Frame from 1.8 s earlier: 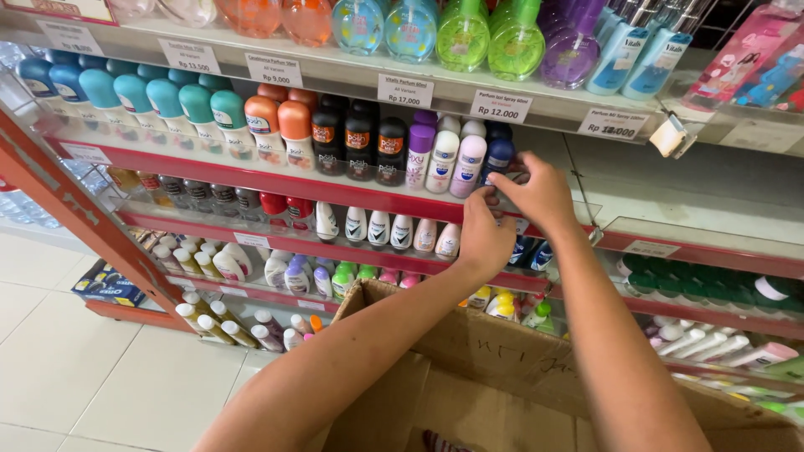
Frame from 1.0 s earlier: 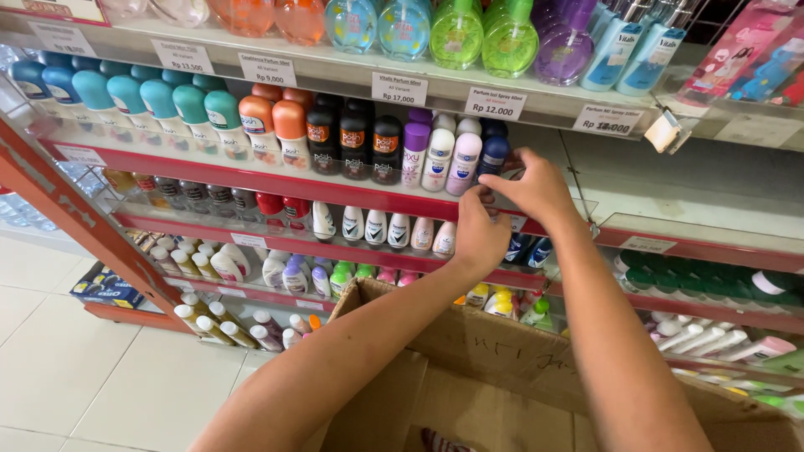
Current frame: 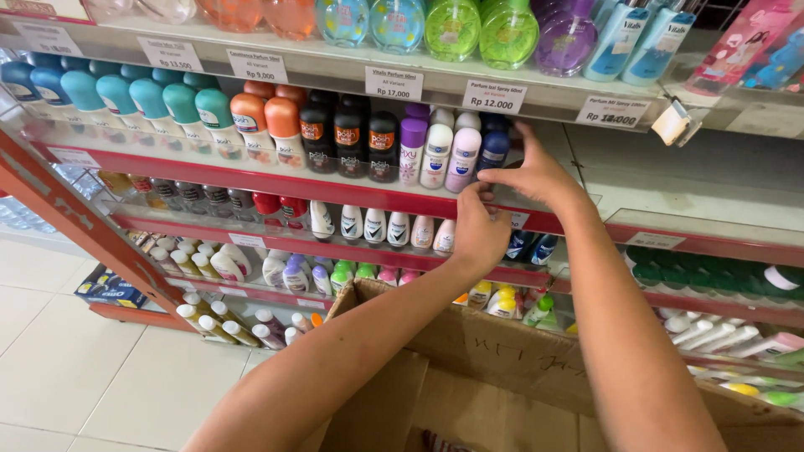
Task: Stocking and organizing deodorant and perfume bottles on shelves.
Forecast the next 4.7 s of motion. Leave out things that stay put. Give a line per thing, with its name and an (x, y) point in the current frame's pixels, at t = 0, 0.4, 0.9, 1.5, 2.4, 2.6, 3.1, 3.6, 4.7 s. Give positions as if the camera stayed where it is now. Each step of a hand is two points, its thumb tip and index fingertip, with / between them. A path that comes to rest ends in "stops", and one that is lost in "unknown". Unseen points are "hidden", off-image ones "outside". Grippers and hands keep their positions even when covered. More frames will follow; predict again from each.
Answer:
clear Nivea roll-on deodorant with navy cap: hidden hidden hidden hidden outside outside outside outside (513, 293)
left hand: (502, 213)/(484, 184) (503, 215)/(485, 185) (502, 214)/(484, 186) (499, 214)/(486, 188) (505, 217)/(513, 196) (541, 266)/(563, 265) outside/(603, 451) outside/(606, 431) (502, 260)/(529, 288)
right hand: (484, 173)/(513, 123) (509, 134)/(500, 116) (530, 119)/(515, 113) (517, 154)/(509, 112) (567, 178)/(553, 160) (629, 265)/(615, 243) outside outside outside

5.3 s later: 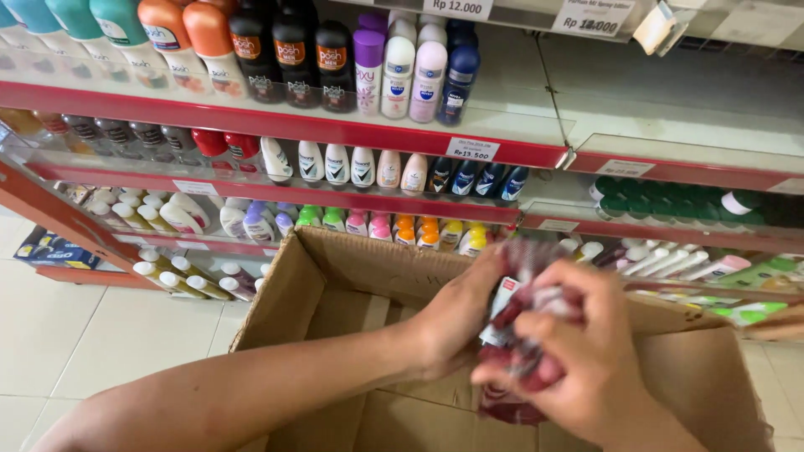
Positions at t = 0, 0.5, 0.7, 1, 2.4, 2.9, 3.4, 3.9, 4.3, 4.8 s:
clear Nivea roll-on deodorant with navy cap: (505, 301) (508, 265) (496, 291) (494, 274) (503, 269) (503, 277) (501, 291) (500, 292) (508, 273) (498, 278)
red plaid cloth: (528, 333) (499, 352) (556, 311) (540, 297) (505, 337) (539, 323) (573, 293) (562, 314) (524, 330) (531, 320)
left hand: (502, 248)/(542, 264) (487, 233)/(513, 262) (495, 236)/(529, 257) (489, 228)/(523, 243) (496, 239)/(516, 236) (489, 239)/(511, 227) (494, 247)/(521, 230) (496, 249)/(525, 238) (496, 251)/(520, 258) (496, 253)/(514, 262)
right hand: (483, 375)/(524, 327) (483, 383)/(474, 355) (528, 317)/(564, 232) (505, 306)/(530, 266) (471, 371)/(485, 342) (498, 325)/(512, 295) (530, 267)/(552, 243) (509, 318)/(525, 294) (480, 334)/(493, 315) (490, 323)/(503, 306)

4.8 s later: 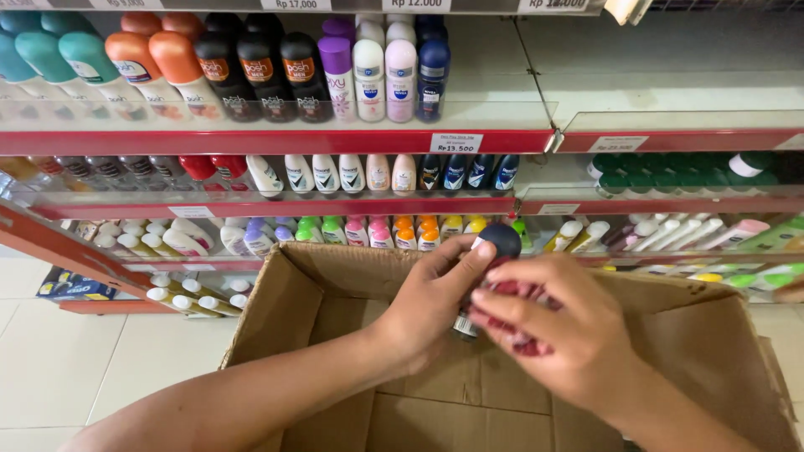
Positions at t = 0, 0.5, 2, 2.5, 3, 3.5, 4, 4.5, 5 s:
clear Nivea roll-on deodorant with navy cap: (484, 270) (492, 266) (490, 286) (485, 283) (480, 276) (483, 289) (485, 316) (491, 281) (482, 247)
red plaid cloth: (515, 314) (517, 310) (562, 292) (488, 368) (527, 307) (549, 311) (563, 296) (532, 323) (533, 310)
left hand: (479, 245)/(501, 252) (474, 236)/(493, 255) (481, 245)/(507, 260) (476, 243)/(500, 250) (469, 235)/(494, 246) (472, 241)/(509, 253) (477, 255)/(511, 259) (479, 249)/(502, 250) (498, 246)/(486, 209)
right hand: (475, 319)/(484, 302) (483, 320)/(483, 298) (524, 270)/(542, 249) (459, 394)/(461, 373) (496, 308)/(507, 272) (513, 299)/(534, 263) (516, 306)/(539, 271) (503, 337)/(504, 308) (503, 324)/(517, 284)

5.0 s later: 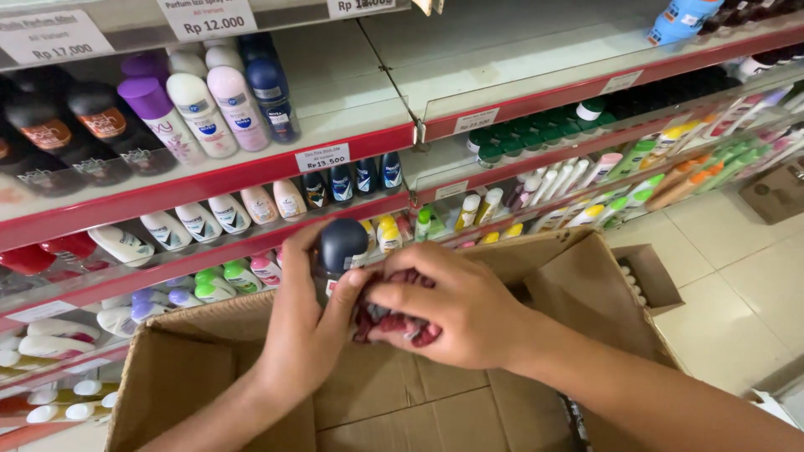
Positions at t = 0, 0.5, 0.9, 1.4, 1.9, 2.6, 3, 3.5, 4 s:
clear Nivea roll-on deodorant with navy cap: (339, 266) (351, 280) (360, 289) (360, 287) (346, 282) (349, 279) (349, 275) (367, 295) (375, 330)
red plaid cloth: (396, 316) (413, 325) (395, 336) (367, 339) (355, 348) (369, 351) (375, 324) (433, 287) (407, 299)
left hand: (351, 262)/(335, 227) (387, 347)/(382, 315) (344, 262)/(377, 271) (338, 279)/(350, 257) (323, 262)/(343, 253) (322, 264)/(344, 256) (324, 271)/(354, 264) (344, 262)/(378, 267) (348, 282)/(384, 275)
right hand: (374, 339)/(370, 298) (398, 353)/(385, 316) (378, 382)/(371, 323) (363, 366)/(342, 356) (353, 383)/(330, 378) (345, 385)/(341, 341) (350, 344)/(348, 311) (434, 210)/(419, 186) (366, 287)/(378, 262)

